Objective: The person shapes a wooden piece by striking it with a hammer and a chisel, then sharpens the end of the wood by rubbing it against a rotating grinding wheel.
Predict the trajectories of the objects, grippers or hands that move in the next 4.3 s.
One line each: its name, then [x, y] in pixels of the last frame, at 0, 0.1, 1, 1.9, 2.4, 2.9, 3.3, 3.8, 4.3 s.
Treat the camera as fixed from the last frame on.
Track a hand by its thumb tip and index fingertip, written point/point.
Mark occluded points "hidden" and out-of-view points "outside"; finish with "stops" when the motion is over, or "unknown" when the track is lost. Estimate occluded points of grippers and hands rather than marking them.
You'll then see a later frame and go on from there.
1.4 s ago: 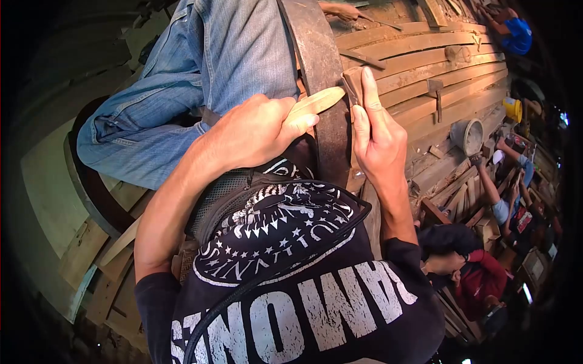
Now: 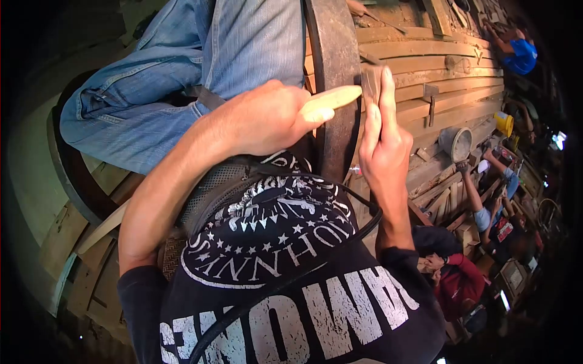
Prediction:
long pointed wooden stick: [326, 100] [326, 100] [325, 93] [327, 100] [327, 97] [327, 96] [329, 99] [330, 106] [302, 94]
brown sanding block: [372, 86] [370, 70] [370, 76] [373, 84] [369, 65] [365, 73] [394, 77] [394, 91] [409, 79]
left hand: [328, 114]/[302, 117] [329, 116]/[302, 120] [337, 114]/[309, 117] [327, 118]/[298, 108] [323, 116]/[297, 105] [325, 118]/[300, 105] [327, 122]/[302, 109] [321, 123]/[298, 117] [304, 121]/[275, 98]
right hand: [367, 105]/[384, 69] [368, 88]/[384, 52] [366, 95]/[383, 58] [370, 100]/[387, 63] [368, 85]/[383, 46] [361, 92]/[378, 53] [394, 88]/[407, 63] [367, 90]/[403, 63] [366, 76]/[377, 48]

